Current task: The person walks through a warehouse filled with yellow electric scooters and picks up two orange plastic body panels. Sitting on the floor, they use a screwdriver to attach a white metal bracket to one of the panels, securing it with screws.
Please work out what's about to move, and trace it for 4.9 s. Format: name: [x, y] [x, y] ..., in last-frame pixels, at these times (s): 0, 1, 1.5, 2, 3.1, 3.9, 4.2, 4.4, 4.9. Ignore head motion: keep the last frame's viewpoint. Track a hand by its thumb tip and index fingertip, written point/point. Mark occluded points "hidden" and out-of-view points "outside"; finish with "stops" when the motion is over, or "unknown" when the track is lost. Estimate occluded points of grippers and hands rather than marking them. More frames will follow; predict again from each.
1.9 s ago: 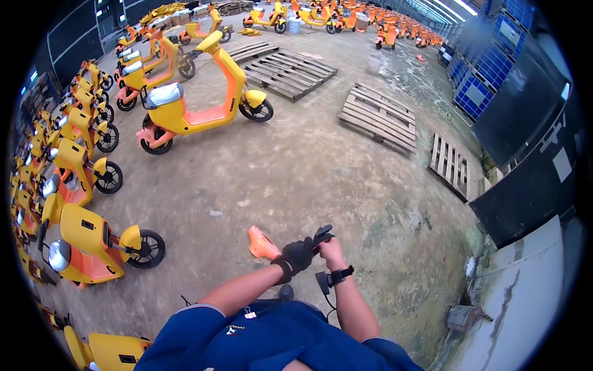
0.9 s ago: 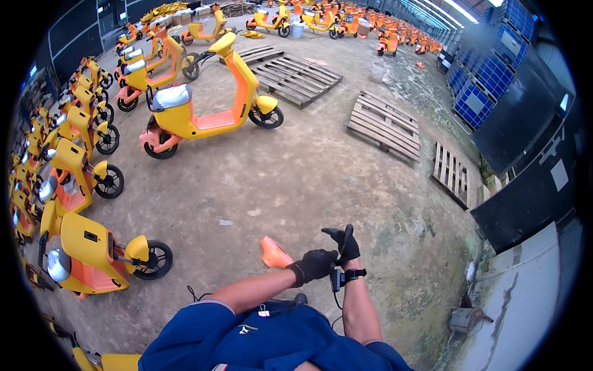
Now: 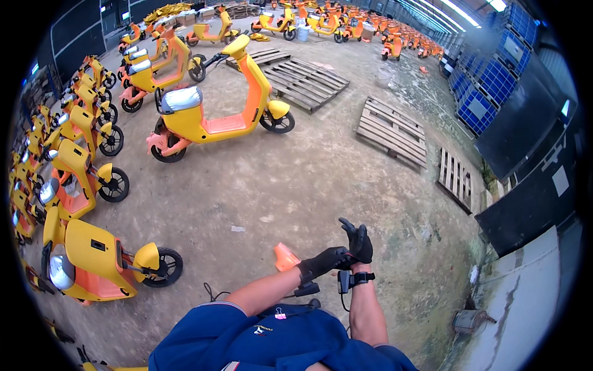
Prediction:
orange handlebar cover panel with green sticker: [285, 258] [285, 258] [285, 258] [285, 258] [302, 254] [350, 106] [348, 82] [340, 74] [318, 71]
left hand: [349, 256]/[352, 258] [335, 254]/[341, 259] [339, 262]/[343, 265] [332, 265]/[334, 267] [273, 212]/[273, 216] [343, 94]/[346, 99] [346, 74]/[347, 77] [341, 68]/[341, 70] [325, 65]/[321, 64]
right hand: [363, 227]/[346, 224] [358, 218]/[345, 216] [335, 221]/[344, 213] [324, 247]/[338, 239] [297, 254]/[305, 251] [359, 95]/[357, 98] [362, 82]/[362, 84] [373, 101]/[375, 104] [382, 112]/[383, 116]

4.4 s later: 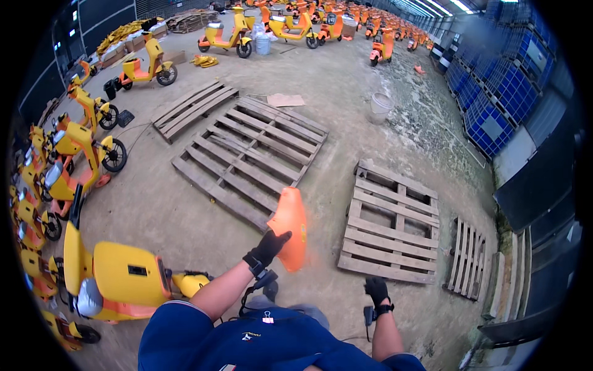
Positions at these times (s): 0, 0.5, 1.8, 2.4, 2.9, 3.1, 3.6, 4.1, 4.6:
orange handlebar cover panel with green sticker: [290, 228] [254, 172] [318, 88] [324, 66] [334, 52] [336, 48] [339, 42] [342, 36] [345, 33]
left hand: [288, 235]/[289, 232] [270, 154]/[264, 150] [329, 71]/[327, 73] [333, 52]/[332, 53] [340, 40]/[340, 41] [341, 36]/[341, 38] [345, 31]/[344, 33] [347, 27]/[347, 28] [349, 24]/[349, 25]
right hand: [363, 283]/[366, 282] [380, 255]/[381, 258] [385, 91]/[386, 94] [375, 84]/[375, 87] [373, 61]/[374, 63] [368, 47]/[368, 49] [372, 57]/[372, 58] [365, 36]/[365, 37] [371, 47]/[370, 48]

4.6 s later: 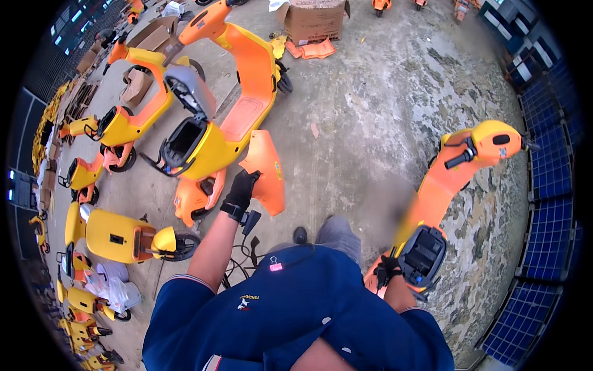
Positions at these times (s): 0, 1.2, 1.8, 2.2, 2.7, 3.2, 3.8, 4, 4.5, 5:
orange handlebar cover panel with green sticker: [265, 172] [293, 33] [291, 30] [301, 31] [305, 34] [314, 35] [360, 85] [363, 106] [314, 189] [247, 298]
orange rectangular panel with red label: [318, 50] [318, 50] [318, 50] [318, 50] [313, 47] [332, 28] [316, 62] [299, 88] [230, 176] [190, 271]
left hand: [255, 173]/[257, 170] [289, 31]/[289, 35] [292, 26]/[289, 32] [305, 22]/[303, 27] [310, 26]/[309, 30] [324, 30]/[322, 35] [368, 84]/[365, 90] [369, 104]/[366, 112] [329, 181]/[324, 193] [253, 300]/[250, 305]
right hand: [380, 252]/[377, 258] [386, 87]/[389, 94] [343, 50]/[347, 53] [336, 54]/[341, 56] [333, 51]/[333, 53] [344, 31]/[347, 32] [314, 49]/[316, 51] [296, 69]/[296, 68] [238, 136]/[239, 134] [180, 224]/[179, 230]

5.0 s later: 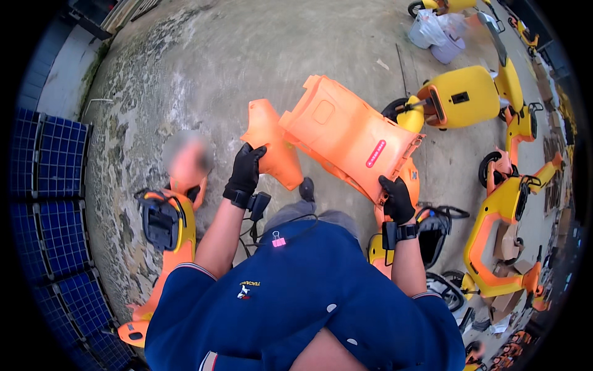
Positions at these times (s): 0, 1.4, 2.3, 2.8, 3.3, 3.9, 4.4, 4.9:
orange handlebar cover panel with green sticker: [271, 145] outside outside outside outside outside outside outside
orange rectangular panel with red label: [350, 135] outside outside outside outside outside outside outside
left hand: [263, 148]/[265, 137] outside outside outside outside outside outside outside
right hand: [381, 186]/[380, 178] [394, 3]/outside outside outside outside outside outside outside

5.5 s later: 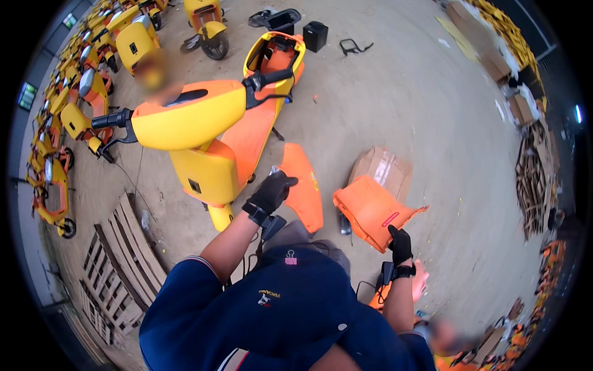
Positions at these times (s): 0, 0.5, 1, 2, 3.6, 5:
orange handlebar cover panel with green sticker: [302, 186] [297, 168] [305, 183] [351, 299] [334, 274] [337, 264]
orange rectangular panel with red label: [372, 211] [355, 138] [311, 130] [307, 201] [294, 249] hidden
left hand: [292, 179]/[287, 183] [290, 166]/[285, 175] [300, 192]/[298, 188] [359, 305]/[356, 305] [340, 272]/[342, 270] [349, 246]/[340, 251]
right hand: [391, 225]/[390, 230] [380, 140]/[381, 146] [327, 122]/[327, 121] [305, 186]/[310, 183] [302, 241]/[304, 237] [325, 255]/[327, 255]

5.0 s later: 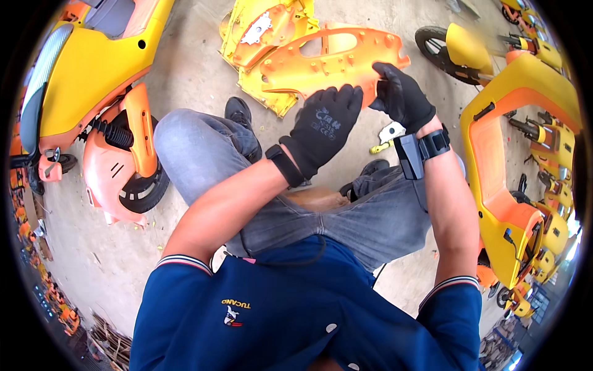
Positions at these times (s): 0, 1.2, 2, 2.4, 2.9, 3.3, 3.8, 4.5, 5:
orange handlebar cover panel with green sticker: [334, 65] [357, 83] [301, 64] [315, 62] [345, 69] [347, 65] [347, 76] [370, 112] [373, 114]
white bracket with black face: [392, 132] [392, 132] [370, 143] [383, 91] [390, 95] [360, 90] [370, 89] [369, 81] [365, 87]
left hand: [341, 115]/[354, 93] [334, 99]/[339, 81] [284, 77]/[280, 58] [291, 60]/[289, 53] [327, 69]/[325, 63] [336, 75]/[326, 54] [333, 94]/[337, 78] [359, 109]/[352, 74] [360, 124]/[354, 72]
right hand: [379, 65]/[367, 68] [399, 83]/[396, 80] [379, 133]/[384, 125] [391, 83]/[386, 82] [409, 72]/[400, 78] [385, 65]/[373, 70] [398, 61]/[381, 60] [396, 61]/[374, 57] [379, 64]/[369, 68]

